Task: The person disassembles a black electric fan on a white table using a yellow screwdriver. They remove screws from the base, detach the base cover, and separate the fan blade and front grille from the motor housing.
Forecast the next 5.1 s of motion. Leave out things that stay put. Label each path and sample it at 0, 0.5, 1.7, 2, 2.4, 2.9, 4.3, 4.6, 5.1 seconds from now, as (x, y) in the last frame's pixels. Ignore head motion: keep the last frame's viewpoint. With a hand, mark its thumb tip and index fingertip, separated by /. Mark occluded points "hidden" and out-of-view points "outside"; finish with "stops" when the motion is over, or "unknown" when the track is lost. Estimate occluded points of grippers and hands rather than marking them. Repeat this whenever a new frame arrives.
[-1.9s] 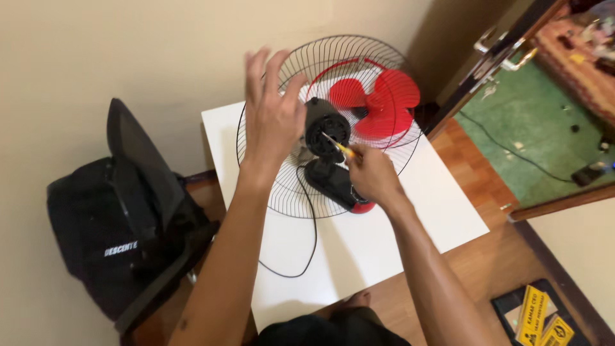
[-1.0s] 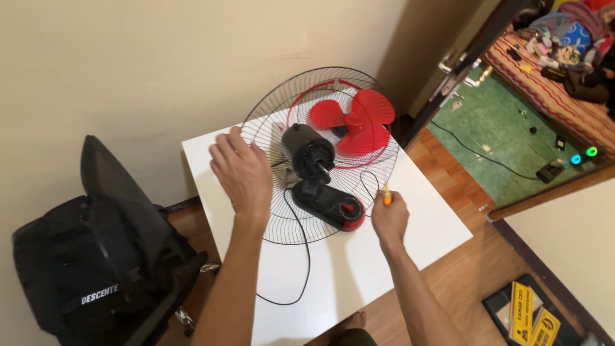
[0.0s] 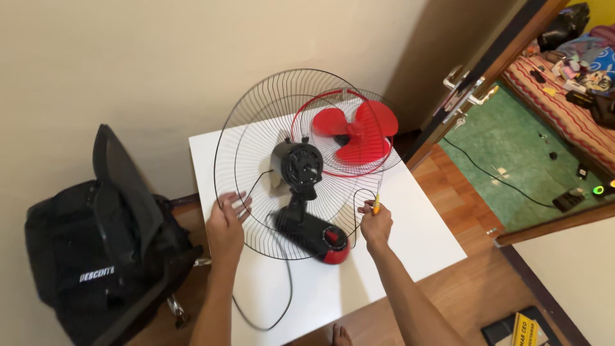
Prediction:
black electric fan body with rear grille: (301, 183) (272, 207) (298, 227) (273, 231) (278, 222) (323, 234) (333, 241) (336, 240) (341, 240)
yellow screwdriver: (378, 201) (349, 213) (333, 203) (343, 191) (396, 195) (405, 255) (416, 300) (414, 286) (410, 274)
left hand: (228, 200)/(237, 196) (231, 185)/(224, 185) (281, 171)/(277, 176) (244, 218)/(230, 215) (190, 228)/(206, 231) (339, 286)/(321, 264) (381, 268)/(378, 243) (379, 260)/(374, 233) (381, 259)/(382, 233)
right hand: (367, 207)/(365, 206) (339, 221)/(335, 221) (310, 208)/(318, 218) (310, 192)/(327, 210) (367, 182)/(359, 179) (390, 243)/(382, 236) (419, 304)/(415, 295) (421, 292)/(417, 282) (415, 279)/(411, 270)

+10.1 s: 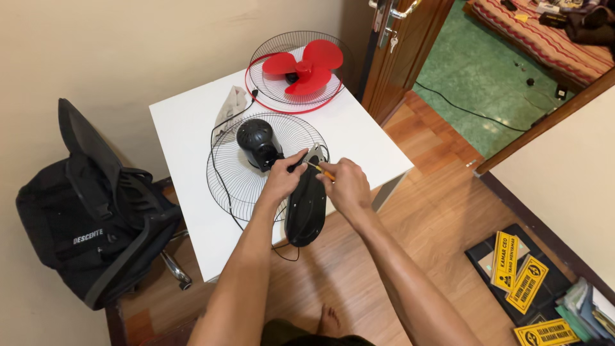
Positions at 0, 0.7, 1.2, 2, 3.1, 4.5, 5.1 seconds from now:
yellow screwdriver: (322, 171) (322, 167) (319, 165) (318, 162) (323, 174) (326, 194) (326, 192)
left hand: (308, 165)/(309, 149) (307, 165)/(306, 147) (304, 159)/(305, 144) (303, 155)/(306, 144) (306, 165)/(302, 157) (310, 183)/(293, 171) (306, 181)/(292, 173)
right hand: (320, 174)/(322, 164) (326, 165)/(330, 167) (320, 166)/(314, 161) (322, 163)/(323, 157) (318, 180)/(325, 167) (328, 195)/(328, 191) (326, 191)/(327, 185)

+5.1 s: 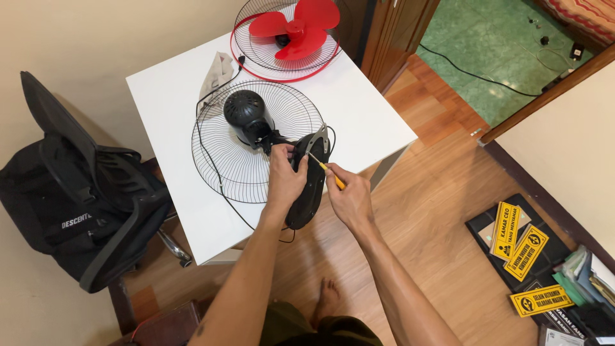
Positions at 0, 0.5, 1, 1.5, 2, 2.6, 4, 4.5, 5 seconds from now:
black electric fan body with rear grille: (266, 142) (267, 140) (261, 135) (259, 134) (257, 136) stops
yellow screwdriver: (327, 169) (319, 164) (309, 163) (310, 161) (311, 167) (307, 164) (304, 170) stops
left hand: (305, 157)/(290, 148) (304, 156)/(290, 146) (292, 156)/(278, 144) (291, 159)/(277, 146) (291, 159)/(275, 148) (290, 159)/(275, 148) (291, 157)/(273, 147) (287, 157)/(273, 152) (288, 156)/(273, 152)
right hand: (328, 168)/(328, 161) (321, 178)/(320, 163) (312, 164)/(315, 164) (306, 163)/(308, 151) (305, 169)/(311, 158) (311, 163)/(314, 167) (306, 173)/(312, 170) stops

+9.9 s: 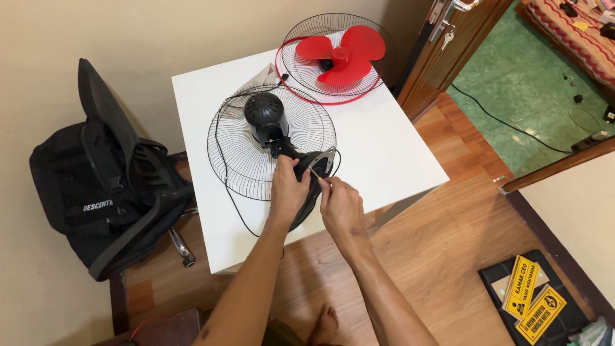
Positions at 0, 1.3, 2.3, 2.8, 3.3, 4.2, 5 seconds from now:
yellow screwdriver: (320, 179) (319, 175) (344, 181) (373, 170) (377, 172) (349, 169) (333, 187)
left hand: (307, 170)/(292, 164) (306, 169)/(298, 160) (324, 180)/(319, 181) (357, 191)/(349, 186) (351, 174)/(345, 169) (337, 181)/(333, 174) (318, 175)/(318, 160)
right hand: (321, 180)/(324, 179) (317, 178)/(326, 171) (342, 182)/(348, 180) (377, 172)/(377, 174) (380, 170)/(380, 174) (353, 173)/(355, 170) (336, 191)/(336, 195)

